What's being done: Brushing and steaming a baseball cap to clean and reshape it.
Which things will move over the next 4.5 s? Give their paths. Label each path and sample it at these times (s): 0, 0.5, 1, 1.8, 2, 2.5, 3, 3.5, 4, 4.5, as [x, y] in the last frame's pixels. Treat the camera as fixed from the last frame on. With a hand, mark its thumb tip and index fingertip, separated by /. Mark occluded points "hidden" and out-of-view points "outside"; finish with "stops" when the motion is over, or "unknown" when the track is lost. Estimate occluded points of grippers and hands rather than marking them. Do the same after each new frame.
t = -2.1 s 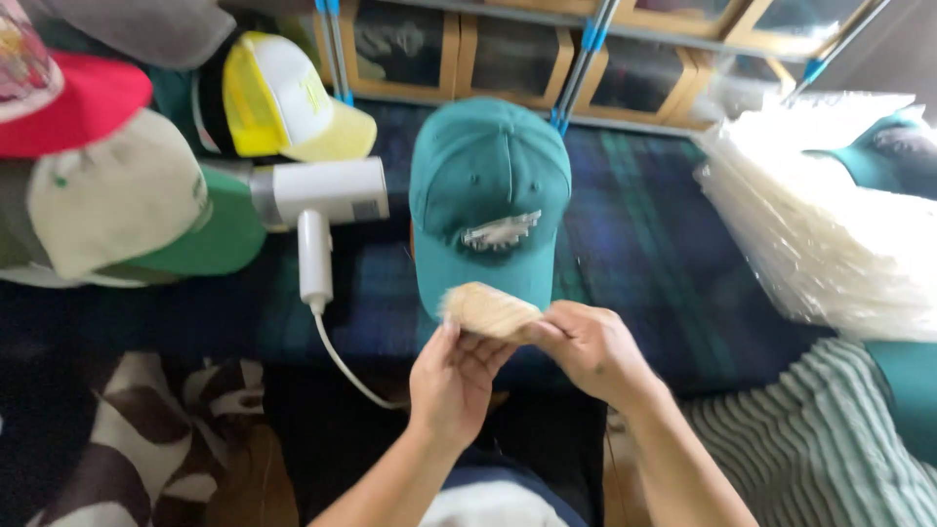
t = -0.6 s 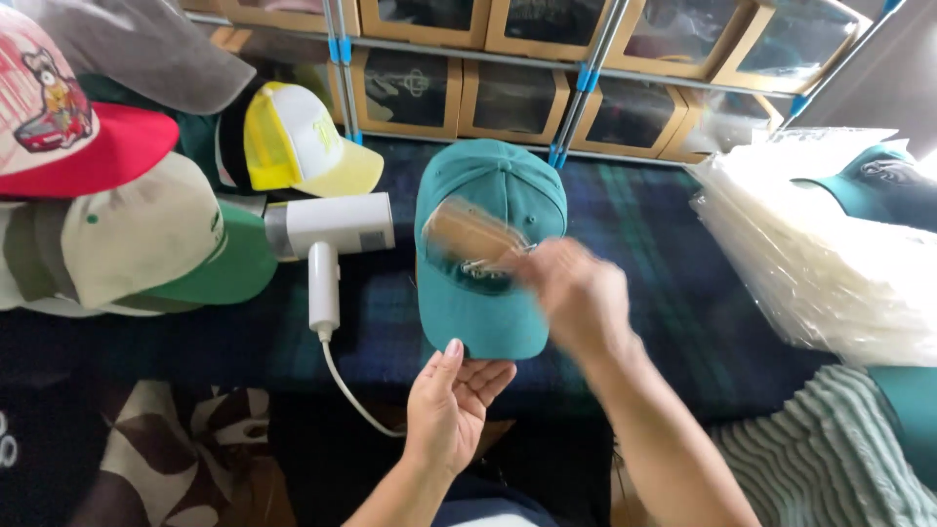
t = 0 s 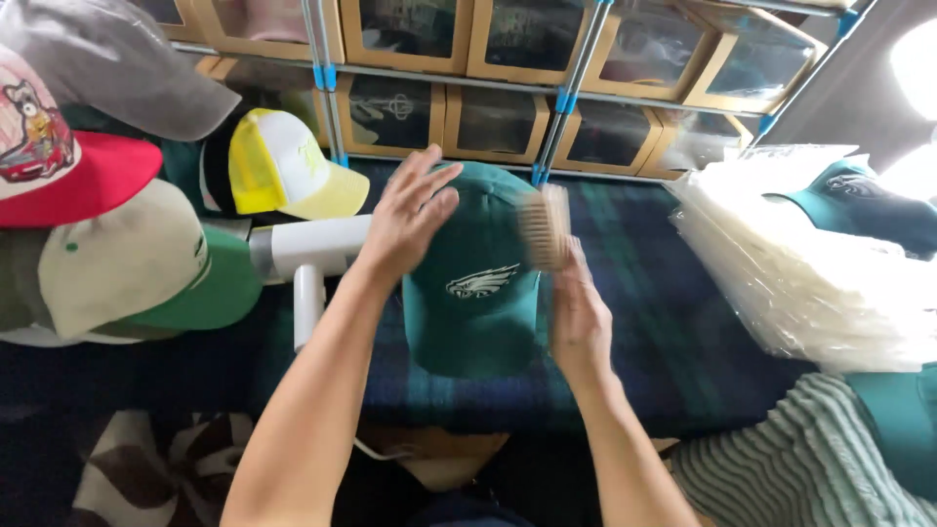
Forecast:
wooden cleaning brush: [553, 246] [566, 290] [557, 265] [576, 223] [561, 256] [491, 119] [479, 148] [432, 156] [390, 217] [382, 261]
left hand: [453, 194]/[456, 167] [432, 182]/[444, 168] [428, 181]/[442, 168] [408, 181]/[421, 190] [407, 186]/[415, 226] [485, 179]/[460, 120] [451, 152]/[453, 145] [414, 146]/[391, 173] [368, 234]/[365, 228] [376, 291]/[368, 255]
right hand: [564, 279]/[571, 242] [579, 314]/[576, 290] [557, 271]/[553, 258] [594, 240]/[582, 223] [574, 269]/[562, 258] [483, 236]/[492, 165] [490, 252]/[488, 230] [526, 216]/[516, 224] [510, 182]/[494, 166] [517, 179]/[501, 163]

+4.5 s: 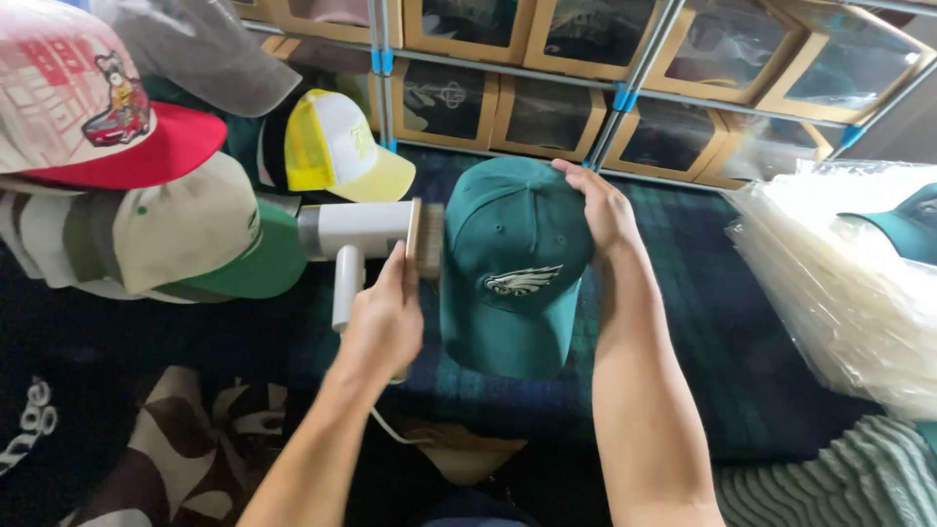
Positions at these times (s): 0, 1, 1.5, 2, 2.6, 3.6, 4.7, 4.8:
wooden cleaning brush: [419, 252] [422, 329] [578, 316] [639, 296] [656, 316] stops
white handheld steamer: [356, 234] [356, 234] [356, 234] [356, 234] [356, 234] [360, 238] [574, 62] [574, 62]
left hand: [410, 280]/[405, 244] [414, 340]/[416, 339] [556, 388]/[549, 331] [441, 279]/[442, 253] [464, 171]/[474, 173] [377, 264]/[354, 271] [519, 102]/[531, 75] [518, 100]/[527, 76]
right hand: [563, 177]/[547, 160] [579, 182]/[557, 172] [567, 353]/[541, 330] [642, 327]/[654, 281] [599, 185]/[574, 198] [599, 177]/[563, 191] [589, 192]/[546, 191] [588, 192]/[549, 191]

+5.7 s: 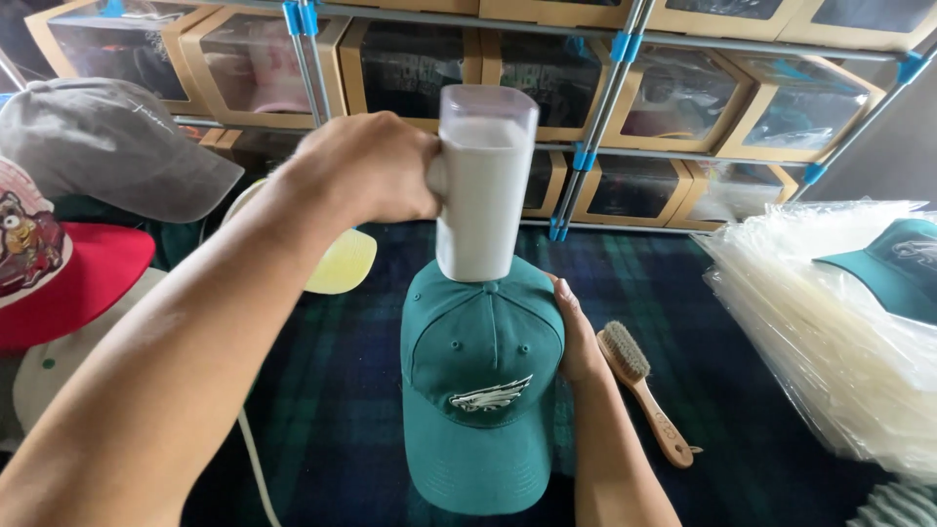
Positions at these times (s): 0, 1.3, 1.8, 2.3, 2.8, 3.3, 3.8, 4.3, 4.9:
white handheld steamer: [482, 184] [518, 176] [337, 230] [456, 186] [475, 187] [374, 230] [316, 344] [315, 351] [317, 285]
left hand: [415, 211]/[421, 191] [468, 175]/[461, 172] [342, 265]/[306, 255] [405, 219]/[400, 231] [417, 198]/[417, 219] [334, 294]/[323, 286] [341, 388]/[328, 397] [341, 397]/[335, 396] [340, 323]/[317, 320]
right hand: [562, 279]/[530, 260] [567, 279]/[532, 264] [552, 283]/[527, 258] [511, 269]/[497, 248] [537, 258]/[512, 253] [545, 258]/[516, 257] [553, 258]/[520, 251] [558, 269]/[520, 245] [558, 271]/[520, 248]

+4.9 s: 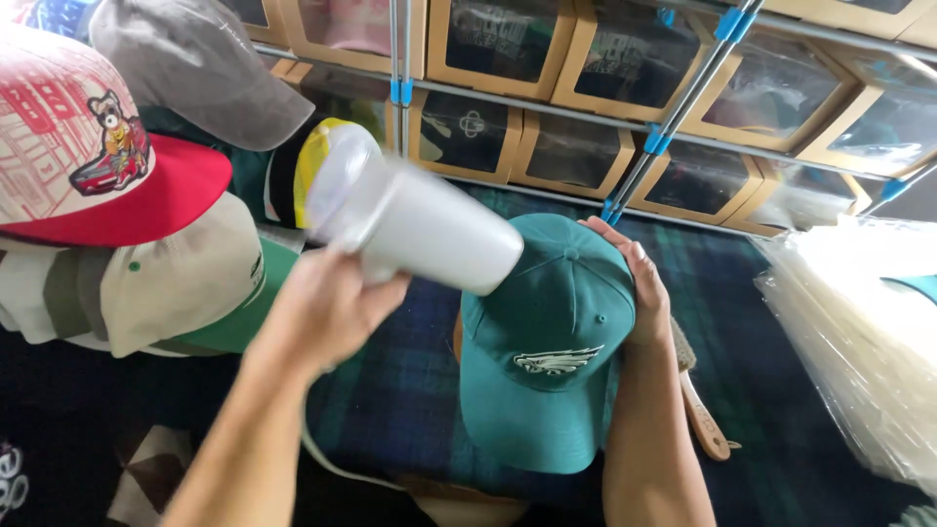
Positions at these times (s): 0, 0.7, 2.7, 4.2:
white handheld steamer: [414, 222] [466, 165] [418, 178] [600, 145]
left hand: [422, 266]/[394, 262] [443, 226]/[406, 189] [379, 227]/[383, 225] [546, 155]/[536, 127]

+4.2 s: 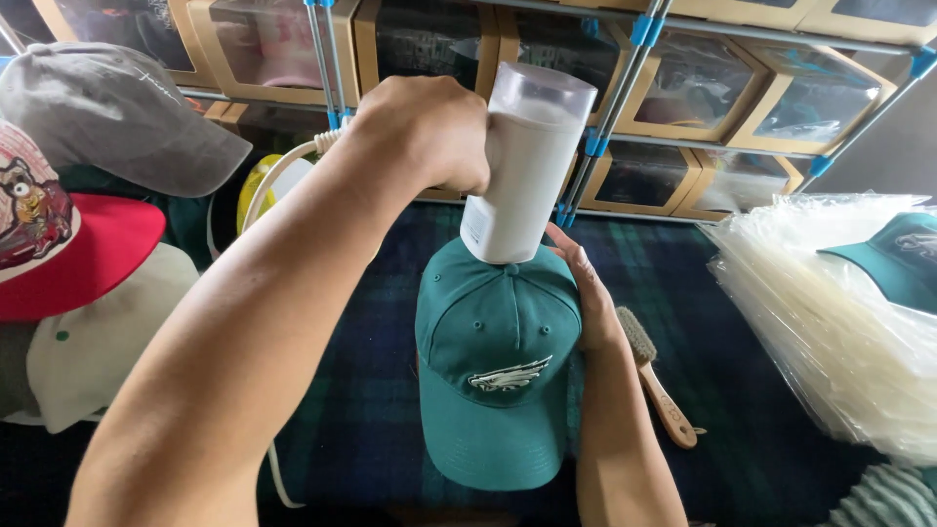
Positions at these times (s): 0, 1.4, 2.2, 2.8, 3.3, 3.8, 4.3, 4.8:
white handheld steamer: [524, 164] [339, 311] [316, 396] [763, 269] [586, 184] [513, 164] [532, 159] [650, 235]
left hand: [472, 179]/[463, 152] [342, 360]/[334, 361] [379, 461]/[384, 431] [519, 290]/[511, 257] [419, 259]/[452, 254] [418, 261]/[451, 252] [419, 270]/[448, 260] [410, 280]/[417, 268]
right hand: [575, 254]/[534, 222] [585, 252]/[544, 230] [576, 409]/[555, 400] [717, 356]/[723, 312] [651, 240]/[621, 200] [566, 199]/[574, 168] [586, 185]/[586, 171] [692, 291]/[672, 259]

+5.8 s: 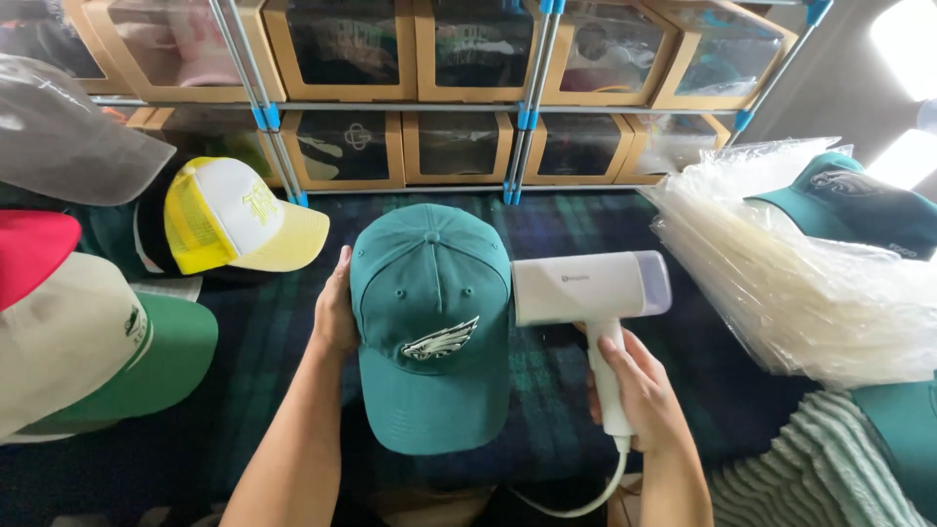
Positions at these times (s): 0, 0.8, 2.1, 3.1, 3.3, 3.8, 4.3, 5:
white handheld steamer: [590, 288] [521, 150] [510, 170] [575, 279] [577, 364] [582, 322] [575, 379] [542, 259]
left hand: [345, 258]/[346, 244] [348, 256]/[352, 245] [352, 246]/[384, 234] [386, 222]/[408, 209] [383, 219]/[405, 205] stops
right hand: [602, 328]/[587, 321] [557, 206]/[559, 182] [552, 188]/[550, 198] [585, 369]/[603, 319] [551, 430]/[587, 383] [545, 393]/[583, 348] [541, 435]/[569, 396] [543, 355]/[568, 292]

